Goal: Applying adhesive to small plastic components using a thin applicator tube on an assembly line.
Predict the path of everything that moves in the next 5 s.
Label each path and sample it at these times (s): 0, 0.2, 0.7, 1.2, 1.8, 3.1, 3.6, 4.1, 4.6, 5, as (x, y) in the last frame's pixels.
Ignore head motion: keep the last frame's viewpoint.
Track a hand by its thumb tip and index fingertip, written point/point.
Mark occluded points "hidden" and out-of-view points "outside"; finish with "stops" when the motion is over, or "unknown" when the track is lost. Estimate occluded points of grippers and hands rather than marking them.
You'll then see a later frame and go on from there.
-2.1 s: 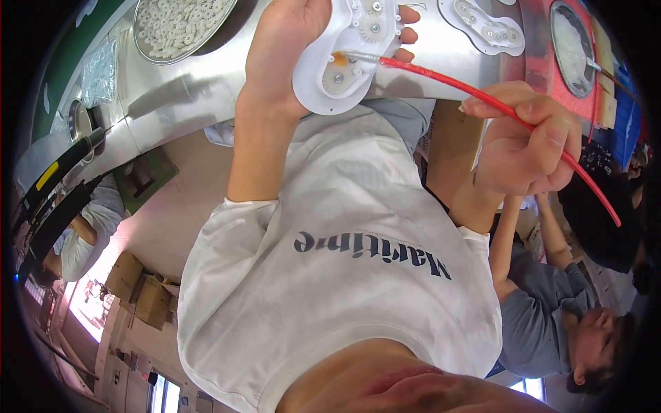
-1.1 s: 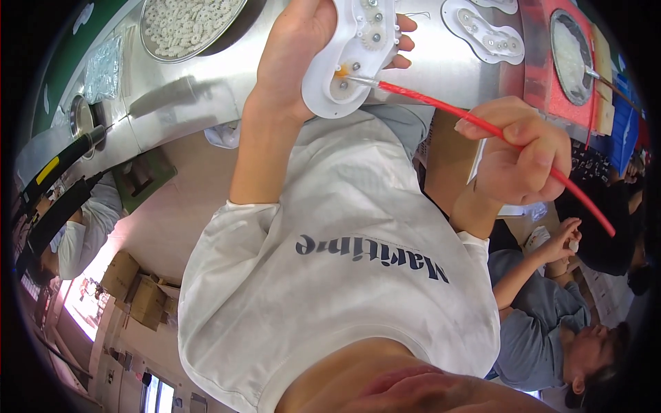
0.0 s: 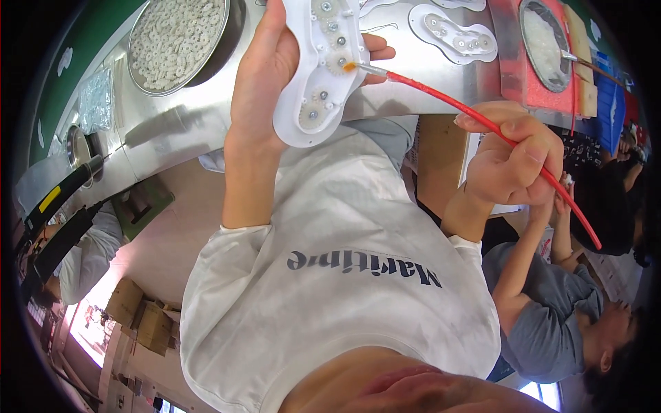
red-handled brush: (496, 128) (503, 127) (584, 116) (582, 115) (512, 118) (487, 126) (492, 122) (495, 115) (494, 127) (486, 123)
white plastic gear housing: (324, 60) (336, 59) (360, 72) (360, 72) (360, 68) (339, 72) (337, 68) (338, 65) (331, 68) (339, 64)
left hand: (274, 3)/outside (281, 1)/outside (325, 8)/(386, 10) (326, 9)/(386, 11) (321, 5)/(381, 6) (288, 12)/(383, 0) (295, 3)/outside (289, 3)/outside (282, 5)/outside (293, 6)/(370, 3)
right hand: (534, 141)/(508, 117) (540, 146)/(512, 123) (597, 117)/(580, 106) (597, 120)/(580, 109) (566, 145)/(543, 126) (545, 157)/(515, 126) (539, 146)/(515, 118) (541, 140)/(514, 114) (533, 135)/(506, 120) (530, 131)/(496, 114)

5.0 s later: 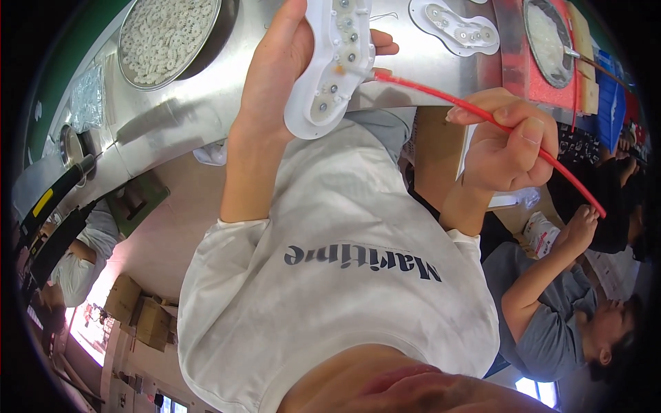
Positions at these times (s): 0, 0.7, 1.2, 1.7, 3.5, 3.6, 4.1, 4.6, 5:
red-handled brush: (489, 116) (486, 110) (493, 112) (484, 100) (477, 122) (471, 121) (502, 85) (504, 96) (498, 93)
white plastic gear housing: (335, 54) (328, 58) (324, 64) (328, 59) (322, 54) (326, 49) (337, 63) (330, 63) (331, 63)
left hand: outside outside outside outside outside outside (294, 2)/(375, 7) (284, 2)/(372, 1) (288, 4)/(371, 10)
right hand: (534, 126)/(499, 107) (528, 122)/(500, 101) (531, 108)/(496, 98) (539, 114)/(504, 94) (525, 120)/(488, 110) (516, 119)/(475, 107) (551, 96)/(517, 79) (553, 107)/(519, 89) (547, 111)/(510, 87)

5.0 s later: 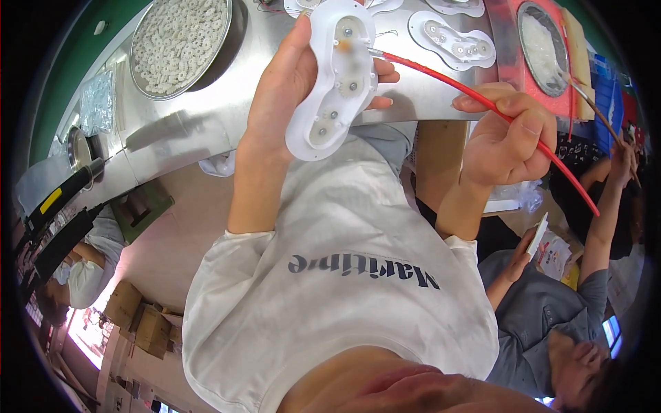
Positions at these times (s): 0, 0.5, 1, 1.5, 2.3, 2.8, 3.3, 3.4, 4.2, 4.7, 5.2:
red-handled brush: (491, 105) (480, 126) (498, 100) (521, 75) (517, 68) (521, 79) (556, 144) (574, 164) (577, 107) (568, 102) (535, 105)
white plastic gear housing: (338, 80) (341, 88) (344, 81) outside hidden hidden hidden hidden hidden hidden hidden
white plastic gear housing: hidden hidden hidden (117, 7) (122, 14) hidden (412, 63) (426, 78) (409, 91) (424, 82) (421, 54)
left hand: (299, 23)/(374, 29) (298, 27)/(368, 23) (308, 22)/(370, 23) outside (132, 3)/(112, 21) unknown
right hand: (536, 119)/(502, 99) (519, 143)/(489, 117) (537, 123)/(509, 98) (571, 124)/(547, 96) (562, 102)/(542, 83) (567, 121)/(546, 97) (579, 183)/(567, 158) (587, 189)/(578, 164) (590, 107)/(574, 98) (586, 112)/(572, 103) (575, 134)/(559, 119)

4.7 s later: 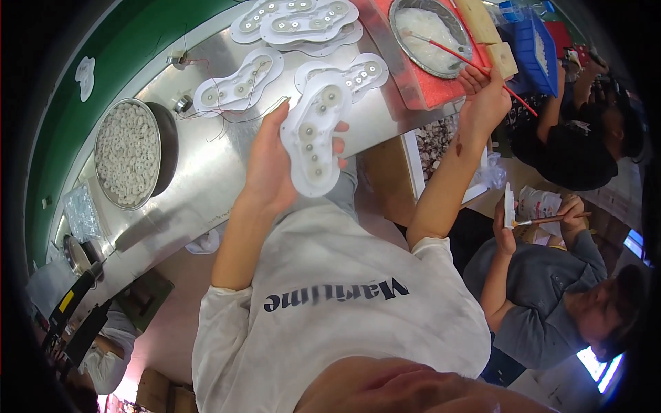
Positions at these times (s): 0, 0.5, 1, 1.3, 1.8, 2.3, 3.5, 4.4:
red-handled brush: (477, 68) (428, 96) (399, 114) (375, 138) (379, 133) (362, 170) (357, 140) (336, 158)
white plastic gear housing: (315, 132) (298, 113) (267, 135) (265, 136) (259, 135) (247, 140) (231, 139) (222, 141)
left hand: (285, 104)/(335, 103) (267, 86)/(316, 77) (233, 112)/(287, 92) (231, 116)/(285, 94) (227, 115)/(282, 95) (215, 116)/(266, 86) (205, 113)/(251, 81) (199, 113)/(244, 81)
right hand: (498, 67)/(481, 66) (480, 101)/(456, 97) (447, 126)/(423, 116) (414, 155)/(398, 136) (441, 143)/(412, 134) (412, 178)/(382, 165) (392, 146)/(372, 136) (367, 155)/(349, 147)

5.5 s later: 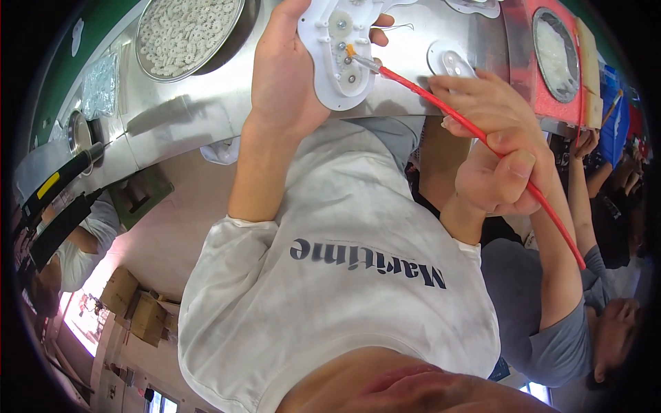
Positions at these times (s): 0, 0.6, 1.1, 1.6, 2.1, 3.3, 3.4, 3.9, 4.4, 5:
red-handled brush: (481, 135) (478, 130) (486, 118) (489, 126) (484, 119) (488, 124) (492, 124) (491, 113) (504, 138) (484, 146)
white plastic gear housing: (343, 25) (337, 25) (337, 25) (331, 24) (335, 26) (335, 28) (334, 26) (339, 41) (348, 49) (349, 56)
left hand: outside outside outside outside outside outside outside outside outside/(418, 2) outside/(417, 8)
right hand: (523, 154)/(492, 127) (518, 148)/(487, 126) (520, 127)/(495, 107) (522, 127)/(491, 110) (520, 120)/(489, 102) (524, 129)/(495, 108) (533, 133)/(499, 109) (545, 119)/(507, 103) (574, 159)/(540, 132) (560, 166)/(525, 149)

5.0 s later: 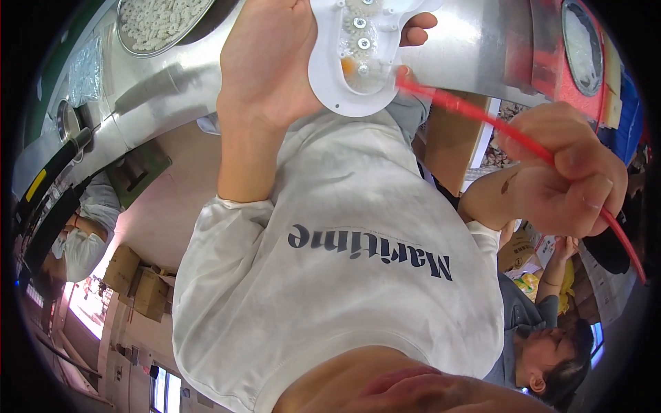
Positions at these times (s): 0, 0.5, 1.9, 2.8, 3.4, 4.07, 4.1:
red-handled brush: (518, 137) (520, 139) (518, 113) (551, 105) (519, 119) (526, 108) (525, 108)
right hand: (597, 179)/(565, 151) (595, 183)/(562, 146) (561, 174)/(546, 126) (589, 169)/(573, 123) (566, 168)/(547, 127) (565, 168)/(543, 123) (570, 164)/(547, 120)

